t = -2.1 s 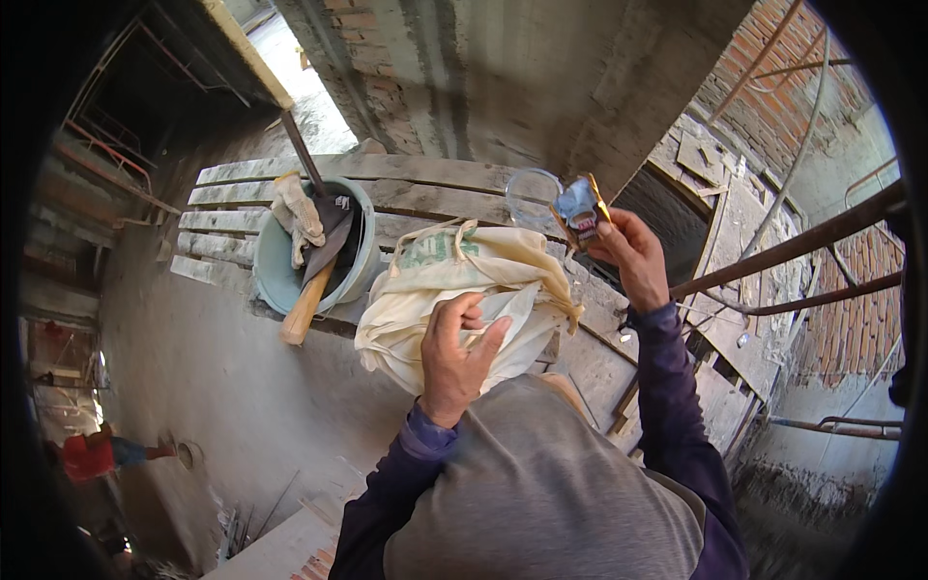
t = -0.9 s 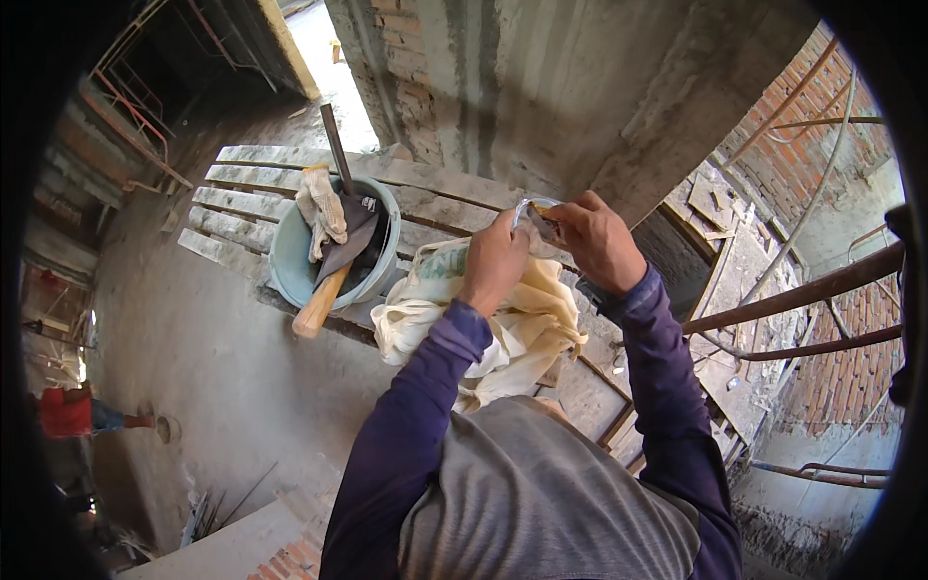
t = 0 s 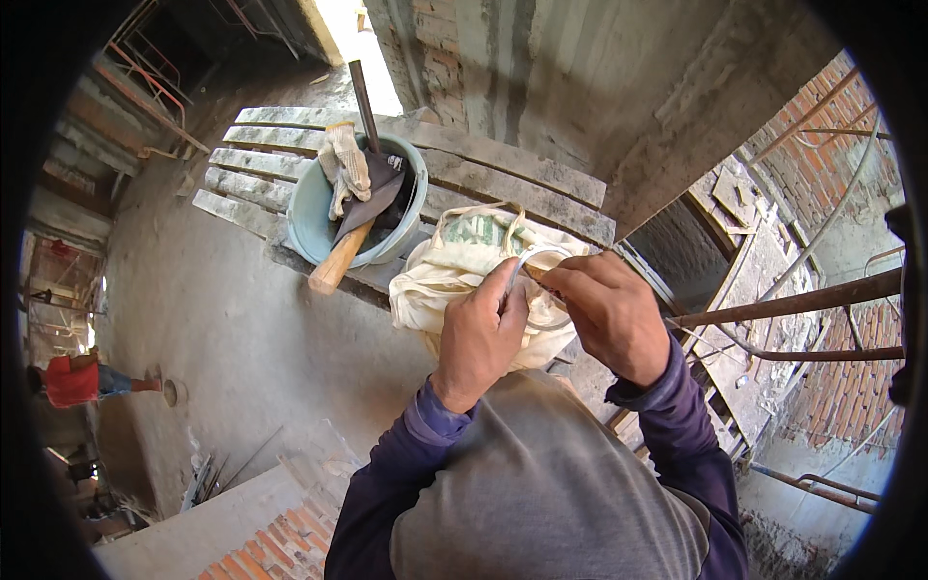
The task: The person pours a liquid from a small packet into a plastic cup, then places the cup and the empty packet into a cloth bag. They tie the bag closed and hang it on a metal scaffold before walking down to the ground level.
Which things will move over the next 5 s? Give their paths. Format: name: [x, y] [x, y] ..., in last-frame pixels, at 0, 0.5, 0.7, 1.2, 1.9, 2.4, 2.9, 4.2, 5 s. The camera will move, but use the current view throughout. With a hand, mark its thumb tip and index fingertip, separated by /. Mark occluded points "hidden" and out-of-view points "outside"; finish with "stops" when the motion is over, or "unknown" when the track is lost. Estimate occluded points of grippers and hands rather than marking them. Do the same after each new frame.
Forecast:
clear plastic cup: [545, 281] [548, 295] [550, 295] [548, 305] [546, 308] [544, 305] [538, 310] [558, 210] [508, 163]
brown and gold foil packet: [545, 275] [556, 294] [548, 290] [556, 299] [574, 311] [574, 313] [583, 315] [598, 221] [649, 281]
left hand: [519, 292]/[514, 264] [523, 297]/[521, 268] [526, 300]/[520, 275] [519, 304]/[518, 274] [515, 305]/[514, 276] [511, 304]/[511, 278] [504, 311]/[502, 282] [532, 203]/[537, 186] [490, 151]/[490, 149]
right hand: [570, 299]/[550, 277] [582, 303]/[566, 277] [584, 298]/[570, 281] [593, 308]/[587, 284] [609, 324]/[611, 305] [610, 329]/[613, 311] [610, 331]/[614, 309] [640, 246]/[642, 220] [654, 306]/[649, 298]

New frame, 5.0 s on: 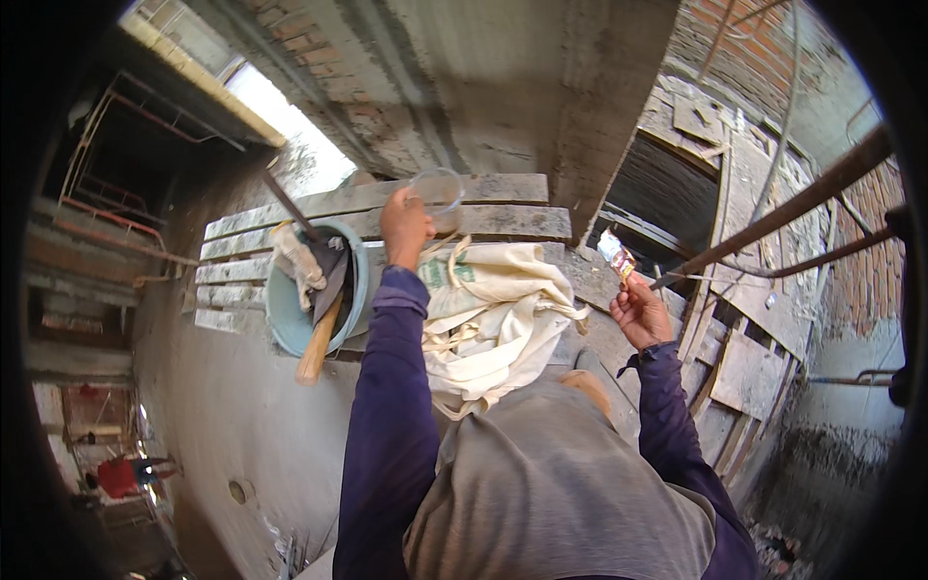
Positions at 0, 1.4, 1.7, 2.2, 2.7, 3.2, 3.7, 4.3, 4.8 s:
brown and gold foil packet: [616, 255] [535, 223] stops
cream cloth bag with green print: [493, 319] [470, 314] [473, 312] [469, 318] [467, 319] [479, 321] [467, 320] [463, 321] [470, 317]
left hand: [416, 194]/[418, 190] [443, 323]/[431, 290] [432, 316]/[407, 289] [394, 309]/[385, 304] [384, 327]/[361, 297] [389, 338]/[377, 317] [431, 345]/[410, 324] [416, 345]/[418, 323] [385, 330]/[392, 316]
right hand: [633, 277]/[627, 269] [500, 283]/[483, 252] [486, 293]/[471, 254] [471, 265]/[471, 257] [453, 306]/[451, 296] [510, 364]/[511, 351] [477, 328]/[476, 322] [512, 306]/[515, 297] [544, 281]/[550, 282]

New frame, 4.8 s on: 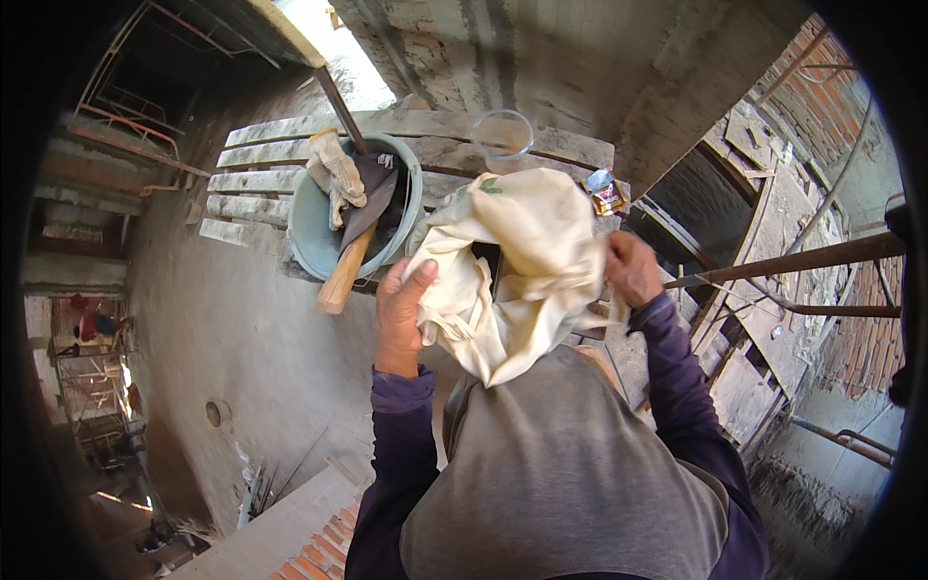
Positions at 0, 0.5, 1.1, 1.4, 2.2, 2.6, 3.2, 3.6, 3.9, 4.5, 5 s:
cream cloth bag with green print: [510, 270] [514, 265] [508, 264] [509, 272] [557, 255] [545, 263] [528, 271] [515, 274] [507, 271] [506, 270] [512, 282]
left hand: [433, 264]/[437, 252] [416, 241]/[430, 226] [540, 331]/[540, 315] [438, 288]/[413, 278] [439, 250]/[449, 254] [411, 249]/[438, 238] [410, 244]/[437, 229] [439, 243]/[459, 224] [445, 279]/[455, 255] [447, 292]/[442, 262] [448, 289]/[407, 258]
right hand: [599, 251]/[603, 254] [574, 345]/[552, 321] [519, 276]/[519, 241] [546, 237]/[533, 213] [683, 170]/[660, 146] [662, 174]/[643, 151] [605, 215]/[586, 193] [531, 246]/[507, 227] [475, 344]/[445, 292] [574, 291]/[562, 261] [653, 413]/[606, 365]

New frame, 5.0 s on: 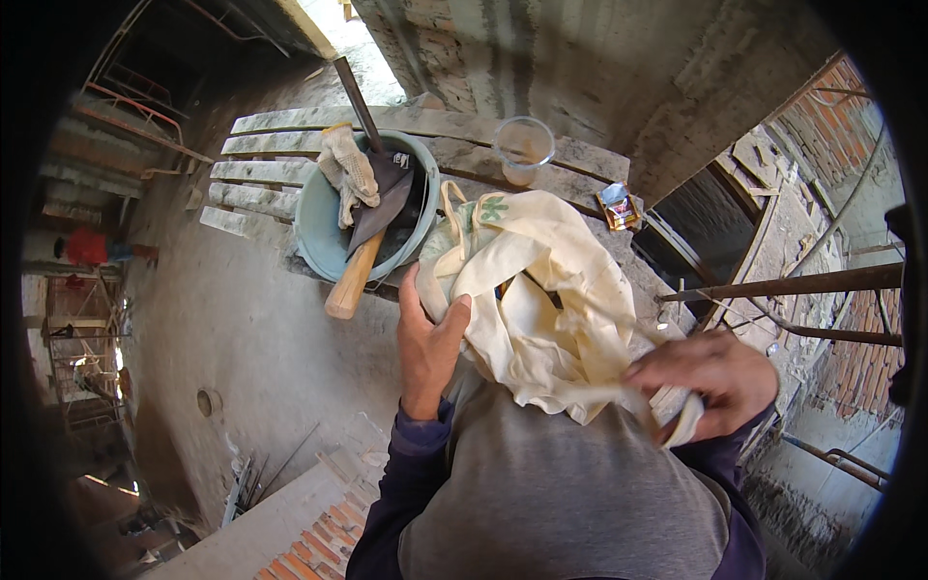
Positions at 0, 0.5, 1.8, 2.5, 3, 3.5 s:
blue packet: hidden hidden [508, 271] [486, 290] [511, 281] [557, 281]
left hand: [462, 298]/[420, 263] [456, 308]/[420, 247] [479, 308]/[466, 301] [471, 311]/[462, 308] [469, 311]/[457, 311] [467, 308]/[453, 310]
right hand: [667, 434]/[627, 387] [514, 327]/[498, 311] [513, 267]/[512, 274] [513, 280]/[526, 274] [527, 273]/[530, 278] [584, 266]/[580, 256]

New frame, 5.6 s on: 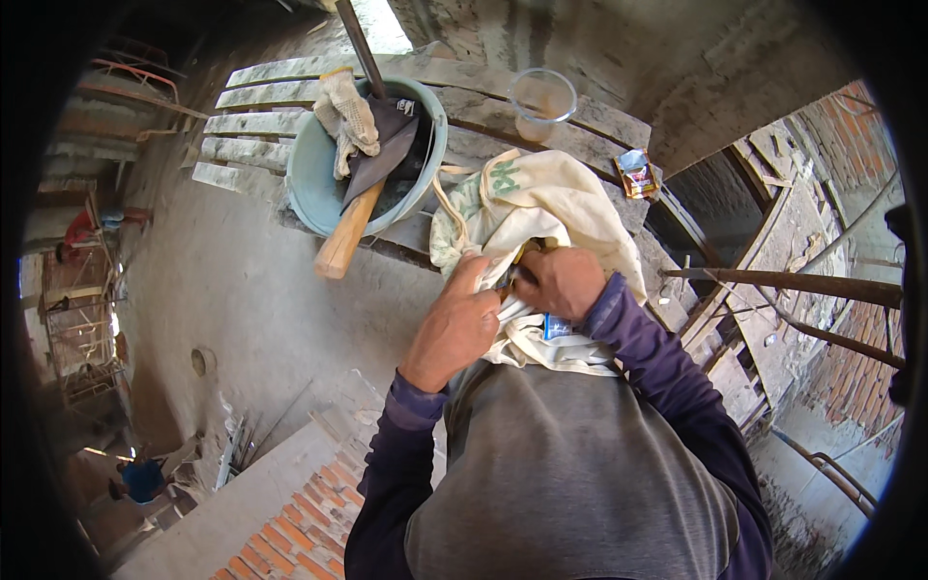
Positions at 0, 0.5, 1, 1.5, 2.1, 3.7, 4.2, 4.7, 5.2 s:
cream cloth bag with green print: [536, 255] [535, 251] [537, 250] [533, 250] [538, 246] [572, 245] [570, 241] [561, 238] [561, 237]
blue packet: [558, 326] [580, 298] [572, 332] [554, 324] [575, 261] [723, 358] [645, 383] [630, 366] [663, 364]
left hand: [489, 310]/[491, 309] [489, 305]/[492, 303] [480, 294]/[484, 287] [476, 297]/[478, 297] [480, 291]/[482, 289] [489, 258]/[502, 229] [503, 194]/[471, 191] [524, 190]/[514, 220] [519, 183]/[497, 206]
right hand: [518, 283]/[533, 266] [556, 249]/[563, 238] [528, 290]/[527, 282] [511, 289]/[528, 273] [559, 208]/[553, 189] [694, 298]/[682, 278] [598, 345]/[602, 337] [576, 322]/[604, 312] [648, 297]/[643, 299]

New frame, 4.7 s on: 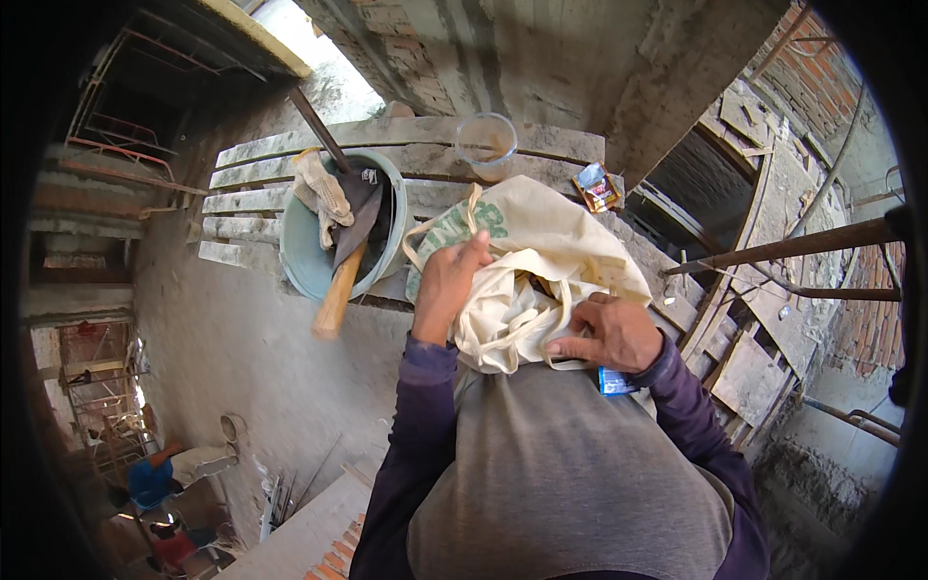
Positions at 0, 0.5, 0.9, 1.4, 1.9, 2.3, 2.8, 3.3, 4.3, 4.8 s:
blue packet: [616, 380] [644, 372] [726, 343] [714, 340] [722, 343] [687, 350] [634, 358] [651, 318] [673, 273] [625, 297]
left hand: [485, 236]/[487, 264] [486, 228]/[471, 253] [445, 221]/[444, 210] [448, 207]/[422, 186] [492, 352]/[477, 314] [399, 312]/[397, 293] [560, 299]/[548, 251] [564, 298]/[571, 280] [406, 298]/[418, 268] [526, 281]/[543, 253]
right hand: [553, 348]/[586, 333] [617, 311]/[615, 314] [708, 263]/[705, 254] [721, 239]/[719, 209] [713, 247]/[705, 226] [706, 172]/[698, 151] [573, 334]/[532, 329] [599, 268]/[588, 246] [647, 217]/[639, 200] [551, 239]/[531, 229]

